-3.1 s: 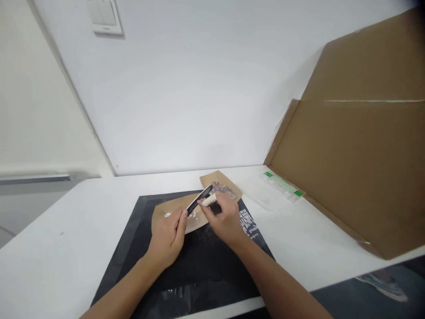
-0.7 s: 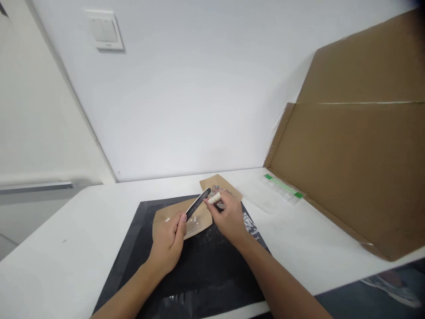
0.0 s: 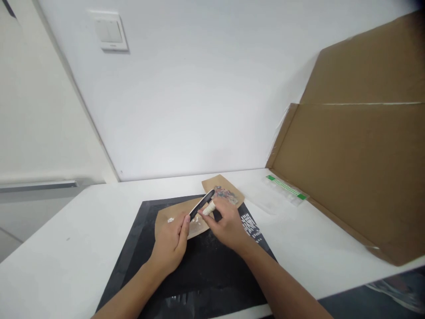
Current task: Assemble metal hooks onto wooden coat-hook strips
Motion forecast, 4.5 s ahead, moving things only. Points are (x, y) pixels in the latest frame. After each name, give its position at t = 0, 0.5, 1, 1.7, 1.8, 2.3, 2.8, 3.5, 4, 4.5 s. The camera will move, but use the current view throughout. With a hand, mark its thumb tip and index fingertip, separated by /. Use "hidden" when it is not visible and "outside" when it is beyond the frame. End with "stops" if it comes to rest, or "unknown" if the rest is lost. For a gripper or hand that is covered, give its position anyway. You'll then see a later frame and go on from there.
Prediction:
left hand: (189, 218)/(189, 231) (189, 217)/(189, 231) (193, 220)/(192, 233) (189, 217)/(187, 233) (190, 218)/(189, 233) (189, 217)/(188, 232) (189, 217)/(189, 231) (191, 219)/(196, 219) (190, 217)/(192, 227) (190, 218)/(195, 220)
right hand: (202, 209)/(207, 214) (203, 207)/(207, 214) (210, 200)/(213, 207) (204, 207)/(209, 215) (209, 201)/(213, 209) (203, 207)/(208, 215) (200, 211)/(205, 218) (207, 202)/(210, 210) (208, 202)/(211, 211) (210, 200)/(213, 208)

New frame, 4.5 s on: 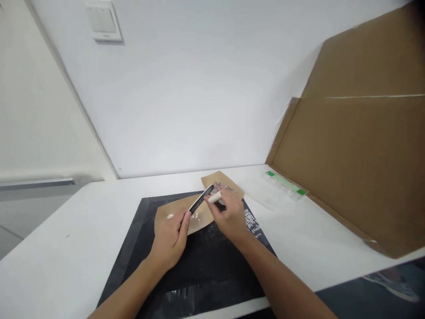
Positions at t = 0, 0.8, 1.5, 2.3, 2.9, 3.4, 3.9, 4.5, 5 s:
right hand: (209, 197)/(212, 204) (209, 197)/(212, 204) (203, 204)/(206, 210) (210, 196)/(213, 203) (206, 202)/(210, 208) (206, 198)/(211, 203) (205, 201)/(209, 204) (227, 185)/(227, 187) (229, 185)/(235, 188)

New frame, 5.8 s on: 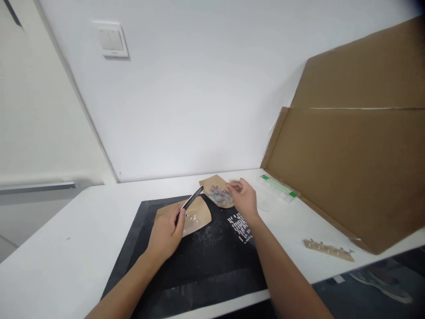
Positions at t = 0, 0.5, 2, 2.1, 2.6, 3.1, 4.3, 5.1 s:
black curved nail file: (191, 200) (188, 205) (188, 217) stops
wooden strip with five metal pegs: (329, 250) (329, 250) (329, 250) (329, 250) (326, 258) (219, 261) (209, 236) (209, 239)
left hand: (183, 210)/(187, 211) (183, 210)/(184, 213) (182, 212)/(185, 194) (182, 212)/(184, 191) (187, 215)/(188, 197) (179, 216)/(176, 189) (206, 244)/(206, 246) (206, 244)/(200, 251)

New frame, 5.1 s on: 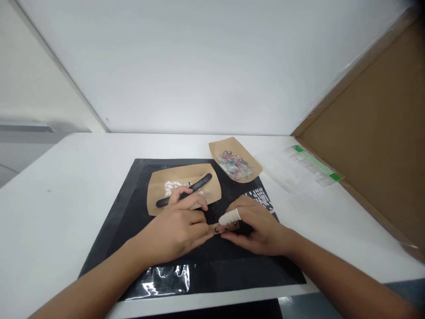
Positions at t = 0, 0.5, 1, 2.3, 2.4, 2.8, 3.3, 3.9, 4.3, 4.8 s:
left hand: (213, 231)/(203, 236) (215, 240)/(205, 235) (211, 243)/(205, 237) (201, 230)/(189, 236) (201, 229)/(188, 236) (201, 230)/(186, 235) (201, 217)/(188, 224) (191, 203)/(198, 208) (182, 206)/(202, 196) (211, 269)/(208, 195)
right hand: (225, 234)/(224, 227) (226, 232)/(224, 215) (218, 231)/(221, 224) (218, 232)/(217, 221) (219, 233)/(218, 220) (236, 228)/(230, 208) (251, 196)/(243, 178) (250, 208)/(242, 179) (250, 214)/(244, 181) (233, 237)/(222, 191)

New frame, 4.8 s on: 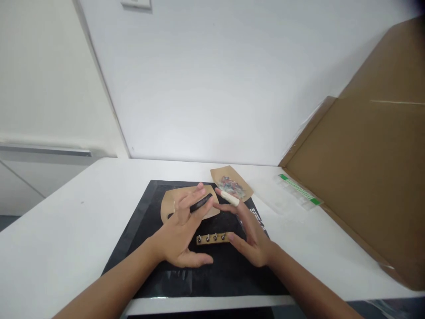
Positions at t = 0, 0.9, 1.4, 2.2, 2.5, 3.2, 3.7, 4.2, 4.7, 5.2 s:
clear sheet of white adhesive tabs: hidden hidden hidden (300, 261) (312, 288) (304, 305) outside (255, 305) (252, 304) (252, 296)
left hand: (213, 258)/(211, 200) (202, 211)/(211, 188) (170, 194)/(185, 173) (176, 193)/(192, 182) (180, 195)/(195, 185) (192, 236)/(205, 231) outside outside outside outside
right hand: (227, 232)/(220, 199) (232, 193)/(204, 182) (257, 191)/(242, 179) (292, 262)/(295, 249) (306, 311)/(315, 280) outside outside outside outside outside

